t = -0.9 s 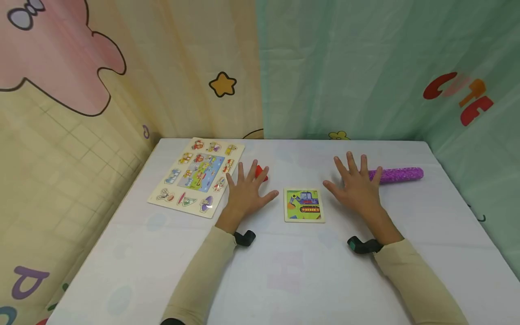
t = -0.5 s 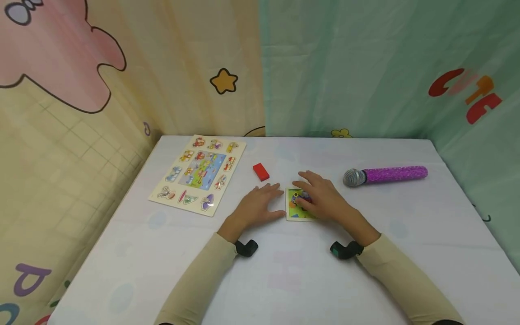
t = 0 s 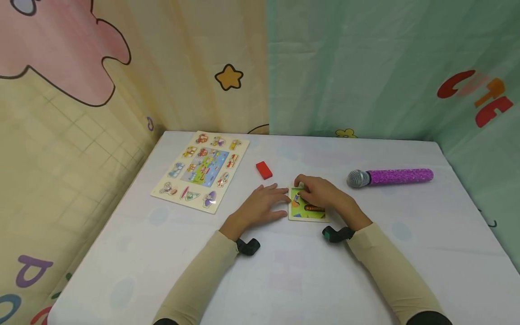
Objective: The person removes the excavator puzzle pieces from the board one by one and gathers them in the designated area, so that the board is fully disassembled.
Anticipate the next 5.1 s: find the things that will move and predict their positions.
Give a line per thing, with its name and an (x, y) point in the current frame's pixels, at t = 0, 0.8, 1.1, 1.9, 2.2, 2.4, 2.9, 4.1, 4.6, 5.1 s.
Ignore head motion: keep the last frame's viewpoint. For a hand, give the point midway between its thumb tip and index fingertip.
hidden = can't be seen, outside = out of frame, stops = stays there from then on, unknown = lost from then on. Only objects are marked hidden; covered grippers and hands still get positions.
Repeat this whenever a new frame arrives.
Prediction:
green corner puzzle piece with excavator arm: (296, 193) hidden hidden hidden hidden hidden hidden (310, 196) (357, 201) (356, 202)
right hand: (295, 191) (293, 193) (292, 192) (288, 193) (287, 192) (287, 192) (290, 192) (311, 198) (358, 198) (357, 199)

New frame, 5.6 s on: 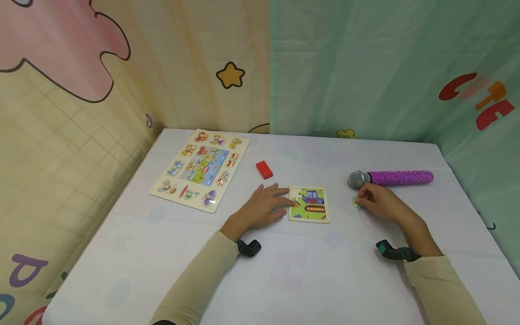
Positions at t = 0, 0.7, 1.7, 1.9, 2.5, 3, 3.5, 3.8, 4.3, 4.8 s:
green edge puzzle piece with cab window: (310, 194) (310, 194) hidden hidden hidden (306, 191) (308, 190) (318, 183) (376, 198) (378, 204)
right hand: (358, 201) (323, 196) (302, 197) (301, 197) (301, 199) (302, 195) (304, 192) (317, 184) (379, 196) (383, 203)

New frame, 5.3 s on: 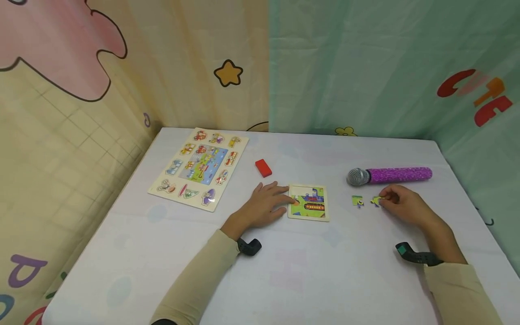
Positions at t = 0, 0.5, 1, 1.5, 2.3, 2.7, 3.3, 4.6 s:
right hand: (380, 200) (381, 201) (381, 201) (380, 202) (357, 199) (317, 199) (314, 196) (317, 193)

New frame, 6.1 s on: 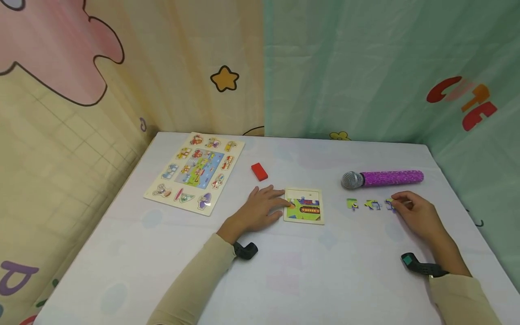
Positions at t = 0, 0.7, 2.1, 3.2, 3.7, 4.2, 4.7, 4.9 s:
green puzzle piece with orange bucket: (293, 205) (293, 205) (293, 205) (293, 205) (293, 203) (329, 203) (360, 224) (357, 225)
right hand: (394, 200) (395, 203) (292, 204) (293, 202) (296, 198) (321, 198) (364, 220) (362, 221)

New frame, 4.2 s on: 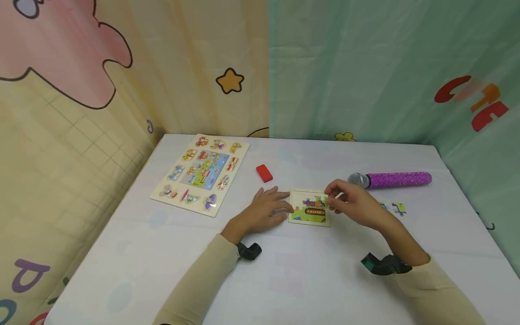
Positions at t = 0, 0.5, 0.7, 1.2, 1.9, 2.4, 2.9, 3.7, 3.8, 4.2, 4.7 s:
green puzzle piece with orange bucket: (334, 204) (366, 226) (363, 227) (362, 226) (362, 224) (362, 224) (362, 224) hidden hidden hidden hidden
right hand: (326, 199) (370, 222) (368, 223) (367, 224) (367, 223) (367, 223) (366, 224) (322, 206) (315, 206) (313, 210) (309, 209)

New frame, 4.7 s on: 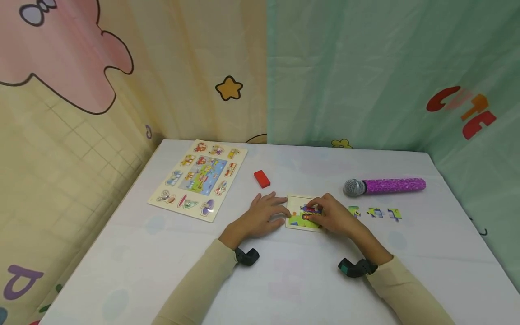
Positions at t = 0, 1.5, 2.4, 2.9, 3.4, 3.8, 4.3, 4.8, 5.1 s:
purple puzzle piece with excavator body: (308, 211) (307, 209) (326, 204) (386, 212) (382, 228) stops
right hand: (307, 213) (305, 211) (318, 206) (383, 214) (385, 231) (384, 231) stops

